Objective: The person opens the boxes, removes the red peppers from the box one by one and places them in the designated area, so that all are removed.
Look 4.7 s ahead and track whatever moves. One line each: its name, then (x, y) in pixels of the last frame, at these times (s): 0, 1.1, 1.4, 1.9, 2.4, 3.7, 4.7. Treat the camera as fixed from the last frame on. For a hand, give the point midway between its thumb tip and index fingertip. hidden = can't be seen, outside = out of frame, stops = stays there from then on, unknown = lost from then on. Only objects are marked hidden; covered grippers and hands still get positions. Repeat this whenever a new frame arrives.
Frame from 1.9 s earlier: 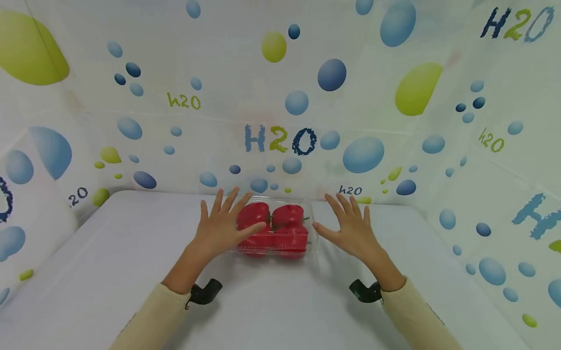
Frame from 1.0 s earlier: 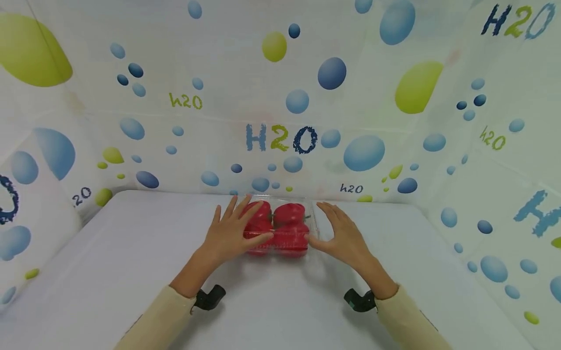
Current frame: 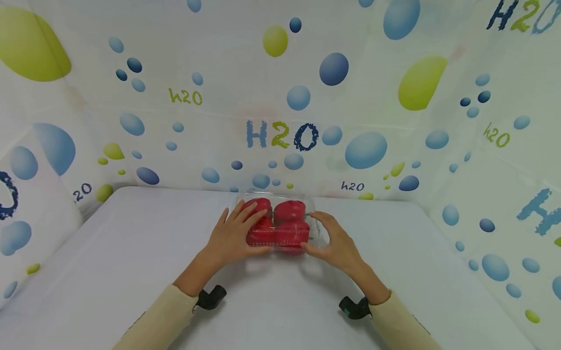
left hand: (260, 230) (259, 229) (259, 229) (259, 229) (259, 229) (253, 223) (247, 230)

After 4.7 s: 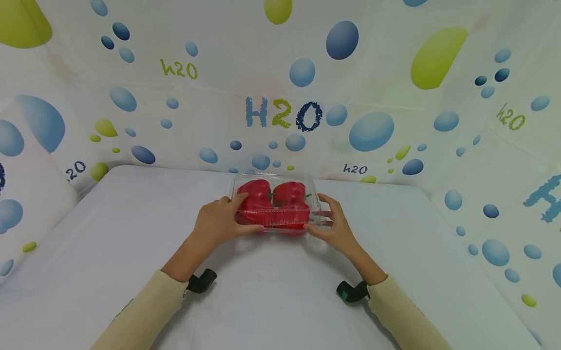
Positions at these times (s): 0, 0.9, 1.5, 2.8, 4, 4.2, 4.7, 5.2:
clear plastic clamshell box: (274, 203) (274, 204) (274, 203) (274, 203) (275, 200) (275, 198) (275, 187) (275, 189)
left hand: (246, 212) (242, 213) (237, 216) (231, 217) (229, 205) (226, 194) (232, 204) (233, 209)

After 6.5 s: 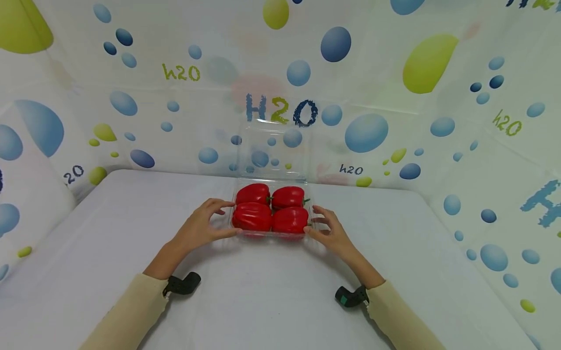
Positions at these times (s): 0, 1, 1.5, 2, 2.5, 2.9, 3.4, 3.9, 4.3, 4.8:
right hand: (303, 217) (291, 216) (285, 220) stops

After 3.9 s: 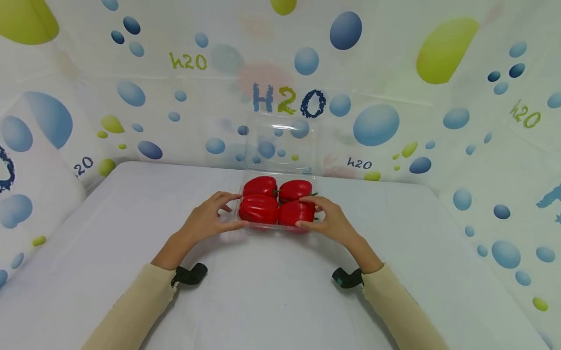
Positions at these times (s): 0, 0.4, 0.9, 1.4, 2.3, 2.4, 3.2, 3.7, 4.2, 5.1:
right hand: (292, 212) (290, 213) (291, 215) (294, 210) (298, 203) (299, 202) (300, 201) (296, 202) (290, 207) (279, 216)

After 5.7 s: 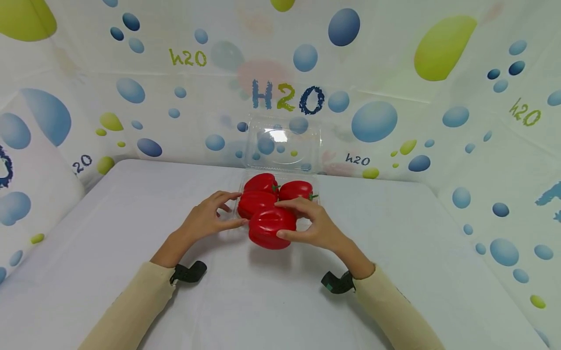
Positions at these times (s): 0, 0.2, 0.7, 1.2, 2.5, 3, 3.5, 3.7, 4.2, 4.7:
red bell pepper: (273, 227) (273, 227) (273, 227) (273, 227) (273, 227) (255, 255) stops
right hand: (271, 220) (269, 223) (264, 230) (259, 237) (250, 249) (248, 249) (249, 248) (249, 246) (254, 243) (259, 235)

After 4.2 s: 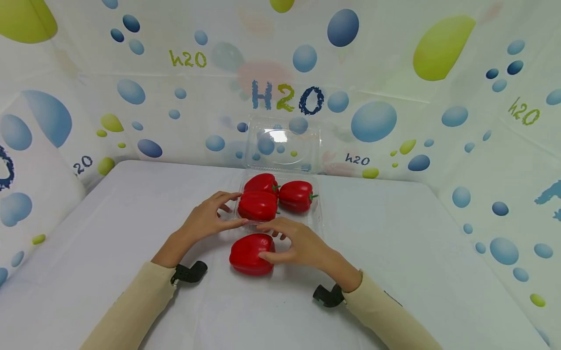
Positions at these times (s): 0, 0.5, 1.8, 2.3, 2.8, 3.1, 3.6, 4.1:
right hand: (254, 243) (259, 235) (271, 209) (264, 204) (259, 206) stops

